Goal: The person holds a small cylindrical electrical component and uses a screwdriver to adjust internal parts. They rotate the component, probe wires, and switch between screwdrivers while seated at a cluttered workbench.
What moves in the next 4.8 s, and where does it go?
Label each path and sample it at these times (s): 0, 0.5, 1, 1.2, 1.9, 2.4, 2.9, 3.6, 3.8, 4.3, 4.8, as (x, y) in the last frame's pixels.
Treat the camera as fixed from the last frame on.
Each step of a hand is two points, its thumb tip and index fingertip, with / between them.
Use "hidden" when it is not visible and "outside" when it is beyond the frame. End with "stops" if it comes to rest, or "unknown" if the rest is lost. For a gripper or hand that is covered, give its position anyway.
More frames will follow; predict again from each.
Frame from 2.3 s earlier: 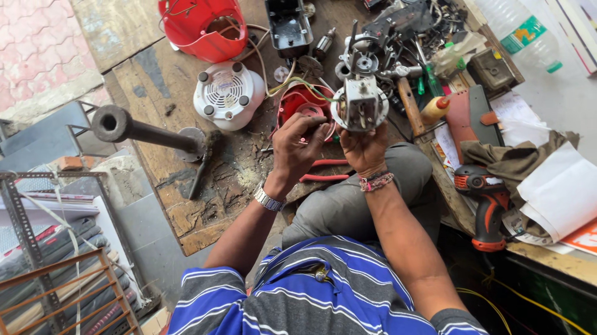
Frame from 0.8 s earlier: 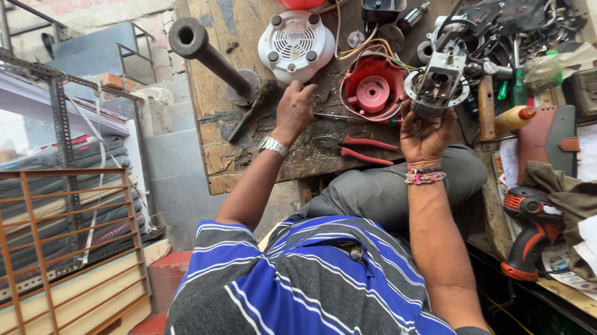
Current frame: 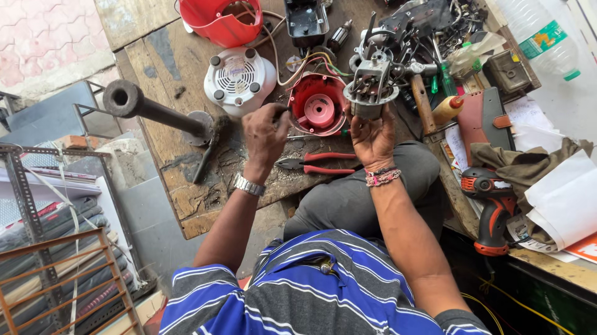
metal electric motor with wires: (370, 88) (369, 87) (370, 88) (370, 88) (374, 86) (368, 89) (365, 91) (364, 90) (366, 91) (361, 92) (356, 94)
left hand: (289, 113)/(286, 113) (345, 101)/(348, 86) (353, 101)/(354, 94) (351, 101)/(353, 95) (354, 104)/(352, 94) (352, 105)/(347, 100) (344, 109)/(339, 87) (349, 112)/(339, 104) (344, 112)/(342, 104) (338, 108)/(335, 100) (327, 106)/(327, 97)
right hand: (388, 103)/(367, 87) (386, 102)/(372, 87) (385, 101)/(369, 90) (385, 101)/(371, 90) (390, 101)/(376, 89) (384, 104)/(370, 93) (384, 106)/(370, 94) (382, 107)/(370, 95) (383, 107)/(370, 95) (375, 110)/(369, 95) (363, 117)/(373, 93)

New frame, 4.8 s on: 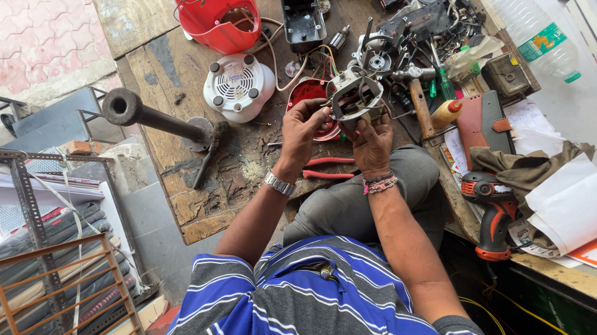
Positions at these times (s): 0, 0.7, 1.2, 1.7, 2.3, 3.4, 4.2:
metal electric motor with wires: (355, 98) (362, 97) (391, 120) (377, 123) stops
left hand: (326, 110)/(327, 101) (300, 116)/(301, 108) (314, 102)/(314, 90) (335, 88)/(339, 79) (344, 92)/(350, 94) (349, 89)/(355, 93) (351, 95)/(354, 91)
right hand: (362, 121)/(372, 97) (377, 117)/(374, 95) (392, 110)/(362, 98) (379, 109)/(345, 108) (374, 111)/(347, 110) (366, 114)/(347, 116) (370, 112)/(345, 112)

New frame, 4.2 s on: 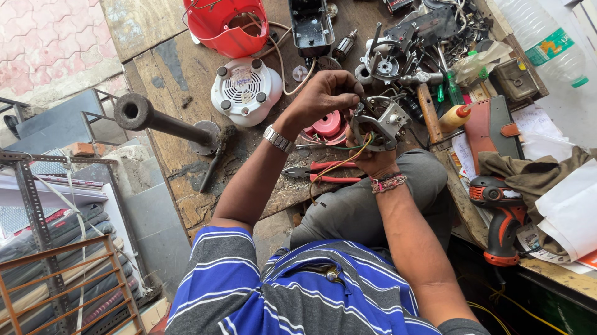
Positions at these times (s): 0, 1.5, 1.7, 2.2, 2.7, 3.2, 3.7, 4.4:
metal electric motor with wires: (380, 124) (379, 125) (378, 126) (377, 125) (392, 119) (382, 118) (366, 109) (353, 104)
left hand: (358, 99)/(361, 95) (359, 104)/(363, 95) (360, 107)/(363, 89) (359, 102)/(375, 77) (270, 112)/(271, 104) (293, 118)/(288, 109) (346, 153)/(336, 125) (354, 130)/(341, 82)
right hand: (376, 115)/(351, 115) (374, 117)/(346, 115) (376, 117)/(346, 115) (374, 115)/(344, 117) (384, 112)/(355, 110) (397, 115)/(373, 106) (392, 113)/(353, 105) (383, 109)/(338, 113)

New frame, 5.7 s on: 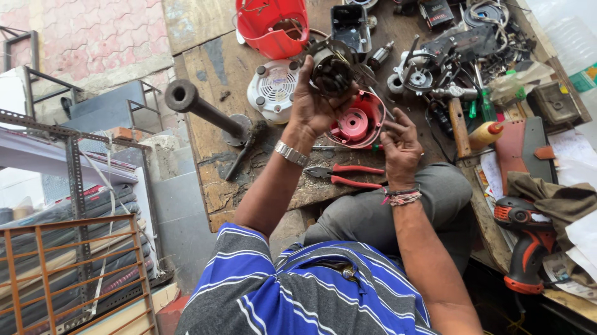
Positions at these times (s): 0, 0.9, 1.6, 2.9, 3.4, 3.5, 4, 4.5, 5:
metal electric motor with wires: (331, 71) (277, 75) (257, 76) (243, 82) (245, 79) (245, 77) (261, 76) (320, 68) (310, 65)
pinkish-red plastic bowl-shaped housing: (356, 119) (356, 119) (274, 151) (272, 141) (276, 146) (278, 148) (355, 104) (354, 109) (354, 109)
left hand: (307, 59)/(340, 66) (271, 87)/(277, 78) (251, 88)/(241, 76) (242, 99)/(233, 88) (245, 99)/(234, 94) (245, 100)/(235, 92) (273, 101)/(253, 73) (340, 98)/(306, 58) (337, 87)/(299, 52)
right hand: (381, 131)/(387, 121) (353, 165)/(368, 142) (301, 170)/(302, 172) (309, 146)/(292, 163) (309, 151)/(291, 165) (308, 153)/(291, 170) (378, 148)/(378, 139) (373, 148)/(390, 120) (379, 133)/(402, 113)

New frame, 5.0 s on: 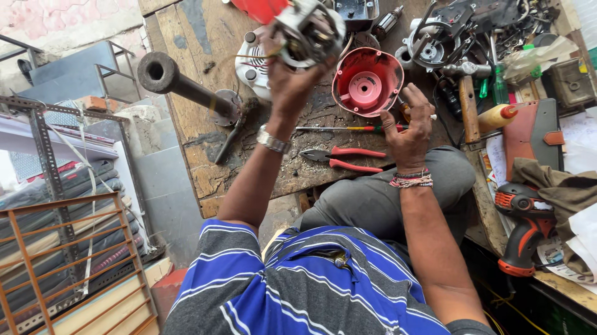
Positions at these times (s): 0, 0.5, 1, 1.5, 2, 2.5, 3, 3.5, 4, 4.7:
metal electric motor with wires: (308, 33) (384, 73) (380, 77) stops
left hand: (336, 60)/(294, 16) (388, 102)/(363, 47) (381, 108)/(358, 48) (340, 161)/(342, 142) (278, 106)/(273, 101) (279, 109)/(274, 109) (284, 117)/(275, 115) (298, 161)/(293, 162) (253, 104)/(254, 105) (290, 146)/(278, 124)
right hand: (378, 111)/(404, 89) (404, 105)/(453, 86) (400, 104)/(447, 87) (409, 102)/(427, 84) (412, 102)/(423, 86) (410, 102)/(419, 89) (408, 104)/(416, 92) (409, 103)/(416, 92) (411, 105)/(416, 94) (345, 169)/(345, 153)

